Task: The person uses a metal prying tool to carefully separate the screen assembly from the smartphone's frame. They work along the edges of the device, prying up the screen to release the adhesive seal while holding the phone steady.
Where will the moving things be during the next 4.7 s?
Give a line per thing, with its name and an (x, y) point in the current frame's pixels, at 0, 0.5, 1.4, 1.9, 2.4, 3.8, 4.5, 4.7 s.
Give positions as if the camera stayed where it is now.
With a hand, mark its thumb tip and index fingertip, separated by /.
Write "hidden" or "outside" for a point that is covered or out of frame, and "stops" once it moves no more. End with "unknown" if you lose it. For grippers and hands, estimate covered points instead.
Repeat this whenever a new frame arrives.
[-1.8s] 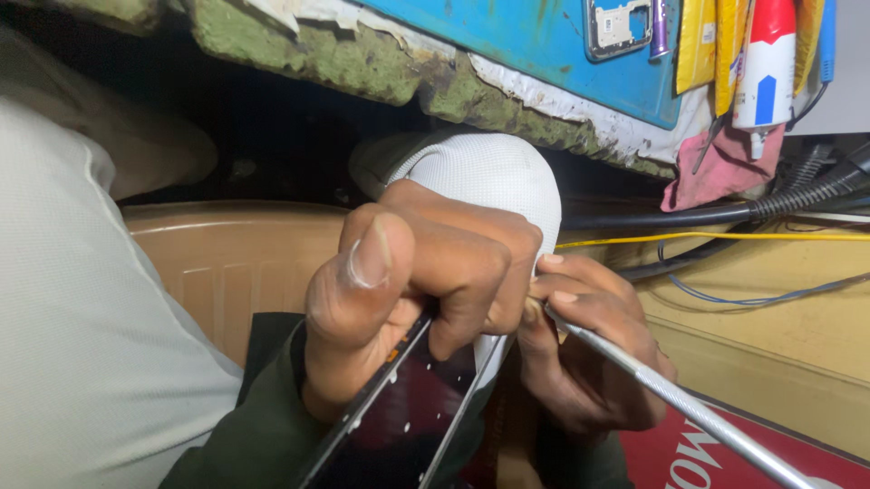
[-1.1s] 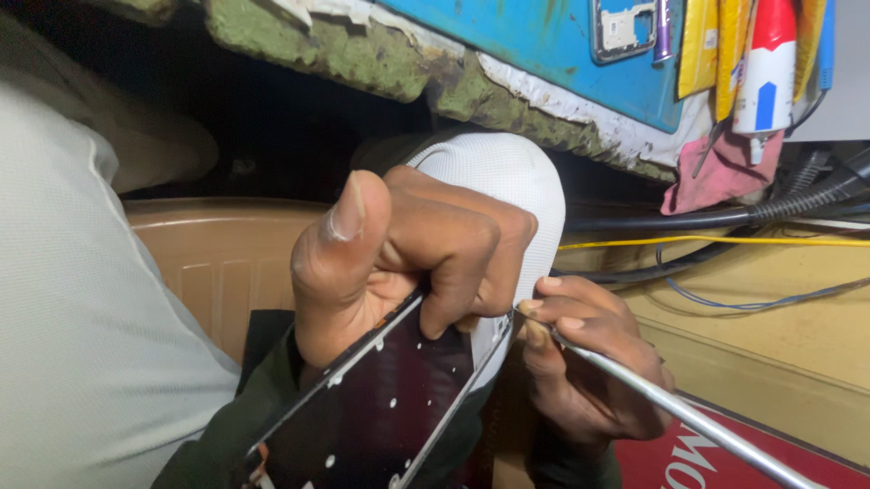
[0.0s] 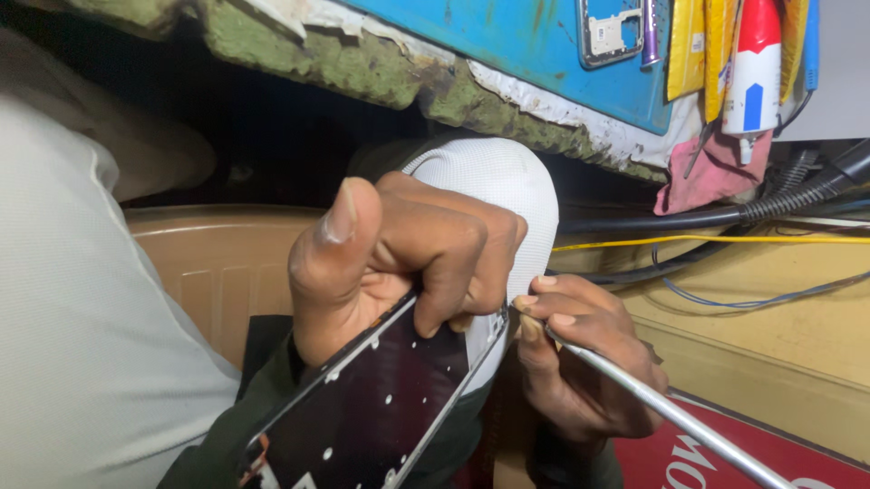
black smartphone frame: (381, 401) (383, 397) (388, 396) (389, 396) (428, 395) (448, 382) (445, 370) (442, 373)
silver metal prying tool: (666, 406) (656, 404) (659, 406) (654, 397) (625, 405) (647, 426) (566, 392) (562, 394)
left hand: (334, 170)/(405, 330) (334, 171)/(406, 328) (336, 178)/(406, 332) (338, 183)/(409, 331) (374, 268)/(417, 362) (454, 394)/(447, 409) (446, 371)/(441, 391) (440, 369)/(437, 391)
right hand: (530, 315)/(564, 312) (529, 316)/(565, 311) (531, 318)/(566, 314) (525, 296)/(563, 297) (534, 321)/(568, 319) (520, 343)/(553, 336) (435, 341)/(472, 334) (436, 341)/(471, 332)

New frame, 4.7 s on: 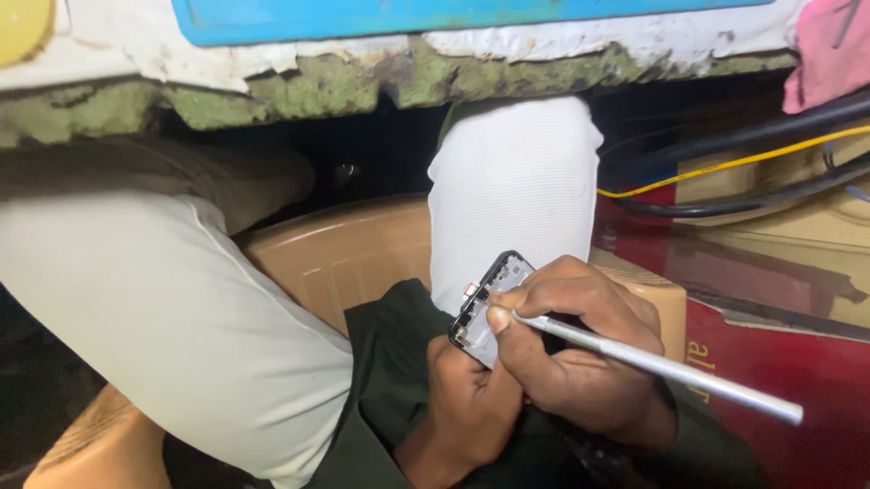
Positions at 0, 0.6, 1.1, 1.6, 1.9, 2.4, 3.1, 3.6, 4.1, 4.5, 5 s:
silver metal prying tool: (646, 361) (628, 378) (647, 347) (632, 386) (629, 386) (628, 394) (614, 416) (610, 412) (611, 409) (612, 386) (617, 372)
left hand: (519, 337)/(521, 357) (516, 345)/(518, 365) (520, 335)/(530, 354) (516, 343)/(520, 357) (516, 345)/(520, 356) (517, 347)/(515, 365) (520, 354)/(512, 361) (526, 354)/(514, 361) (524, 360)/(513, 364) (524, 353)/(517, 362) (512, 338)/(522, 362)
right hand: (497, 314)/(530, 302) (492, 314)/(524, 306) (514, 288)/(546, 282) (501, 308)/(531, 311) (490, 314)/(523, 316) (492, 316)/(526, 322) (483, 335)/(519, 341) (482, 338)/(515, 346) (479, 349)/(508, 351) (488, 343)/(516, 344) (502, 341)/(522, 338)

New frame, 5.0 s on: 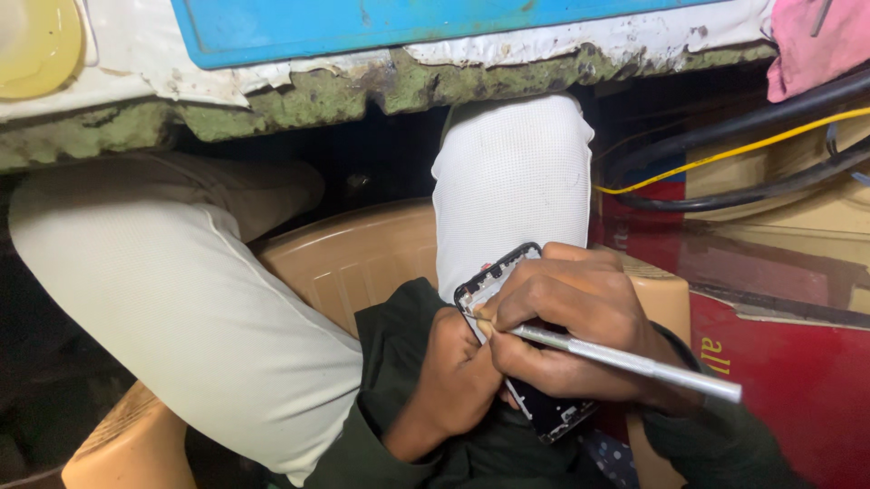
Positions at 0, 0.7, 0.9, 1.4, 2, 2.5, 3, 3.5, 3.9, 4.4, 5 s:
black smartphone frame: (533, 345) (535, 348) (533, 353) (531, 354) (526, 358) (523, 360) stops
silver metal prying tool: (609, 357) (602, 347) (598, 362) (605, 348) (603, 344) (609, 344) stops
left hand: (512, 330)/(523, 355) (517, 321)/(532, 351) (521, 326)/(528, 357) (520, 322)/(525, 361) (517, 324)/(517, 358) (514, 326)/(514, 361) (518, 324)/(513, 363) stops
right hand: (499, 332)/(516, 327) (487, 305)/(507, 297) (490, 309)/(510, 305) (494, 300)/(513, 299) (497, 300)/(511, 300) (499, 316)/(520, 313) (497, 303)/(516, 299) (496, 307)/(513, 305) (497, 311)/(517, 311) (497, 309)/(513, 306) (500, 322)/(519, 314)

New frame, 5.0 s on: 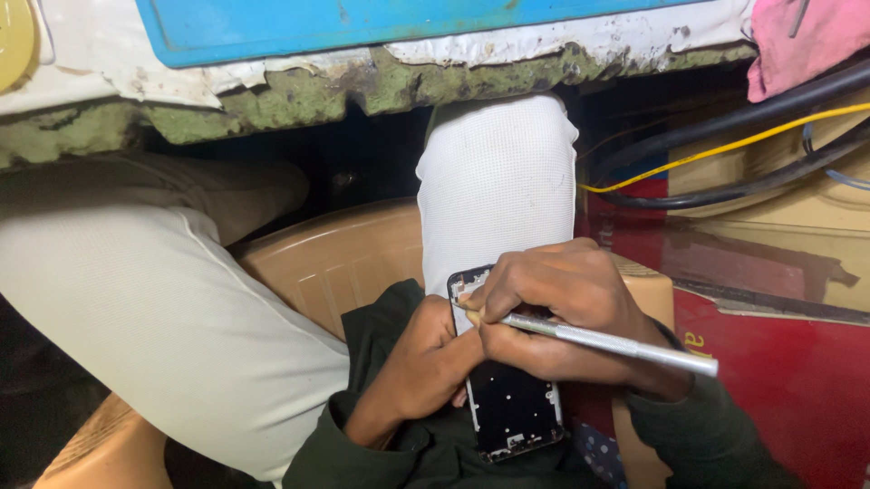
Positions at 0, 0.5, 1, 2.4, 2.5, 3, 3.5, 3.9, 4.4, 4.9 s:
black smartphone frame: (506, 364) (506, 366) (502, 378) (531, 262) (534, 261) (536, 262) (534, 260) stops
silver metal prying tool: (593, 338) (594, 339) (566, 337) (634, 359) (603, 358) (636, 353) (624, 357) (634, 351) (646, 335) (644, 327)
left hand: (496, 330)/(494, 366) (492, 337)/(492, 365) (525, 376)/(517, 379) (512, 319)/(514, 274) (514, 321)/(517, 273) (522, 315)/(518, 270) (516, 313)/(516, 268) stops
right hand: (487, 325)/(505, 316) (494, 339)/(508, 324) (498, 272)/(484, 244) (490, 312)/(503, 294) (487, 317)/(497, 297) (498, 304)/(526, 295) (492, 298)/(527, 302) (497, 278)/(531, 284) (513, 275)/(547, 279) (508, 275)/(546, 279)

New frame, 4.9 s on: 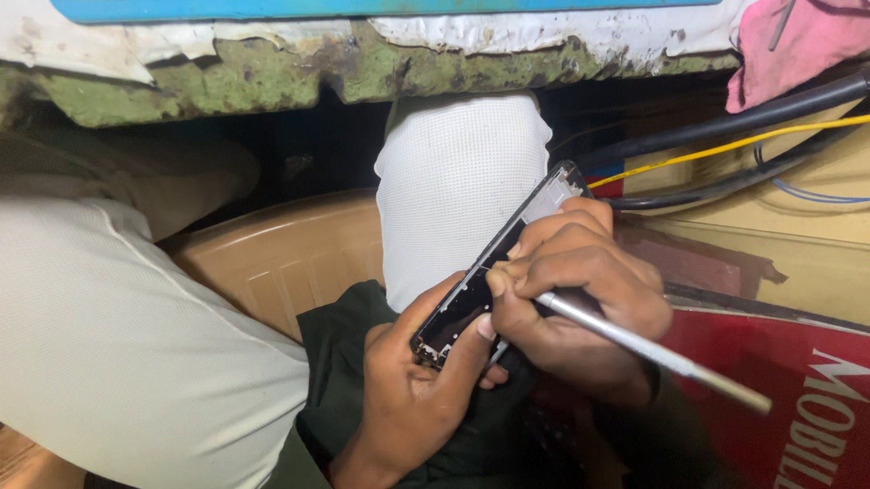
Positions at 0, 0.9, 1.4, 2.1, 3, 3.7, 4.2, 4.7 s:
black smartphone frame: (503, 265) (477, 313) (446, 287) (452, 284) (412, 300) (412, 311) (423, 325) (419, 328)
silver metal prying tool: (625, 338) (695, 325) (621, 349) (632, 341) (750, 188) (758, 132) (750, 153) (754, 123)
left hand: (488, 323)/(484, 273) (472, 339)/(480, 310) (472, 411)/(355, 221) (364, 181)/(410, 210) (424, 154)/(443, 198) (426, 132)/(439, 188) (438, 149)/(467, 178) (448, 151)/(463, 185)
right hand: (486, 281)/(527, 286) (561, 233)/(605, 236) (509, 264)/(535, 256) (509, 276)/(533, 258) (533, 181)/(565, 160) (526, 135)/(549, 114) (530, 142)/(547, 129) (530, 145)/(555, 128)

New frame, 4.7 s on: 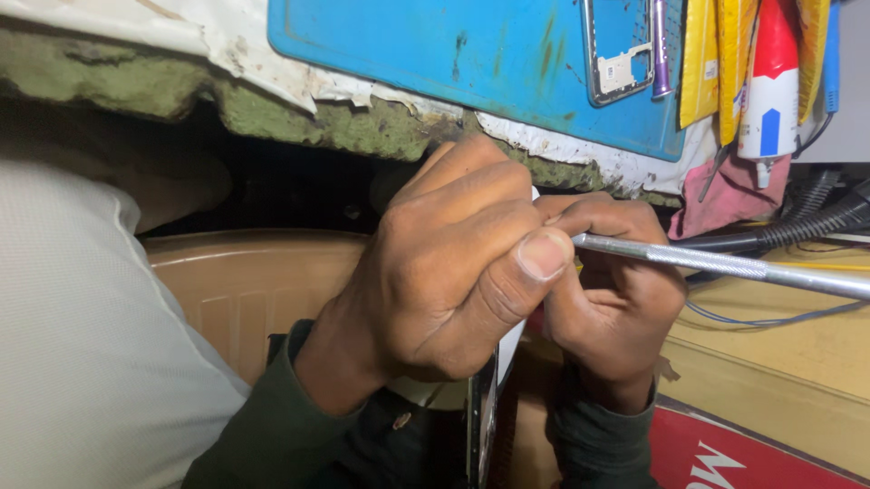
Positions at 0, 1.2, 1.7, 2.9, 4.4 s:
black smartphone frame: (483, 378) (483, 360) (486, 378) (495, 369) (513, 374)
silver metal prying tool: (707, 262) (700, 268) (698, 300) (696, 295) (668, 295)
left hand: (556, 244)/(521, 264) (537, 226)/(502, 268) (559, 237)/(514, 274) (546, 227)/(521, 255) (537, 248)/(514, 261)
right hand: (541, 238)/(563, 230) (536, 227)/(573, 213) (541, 240)/(567, 235) (532, 242)/(560, 233) (539, 273)/(563, 265)

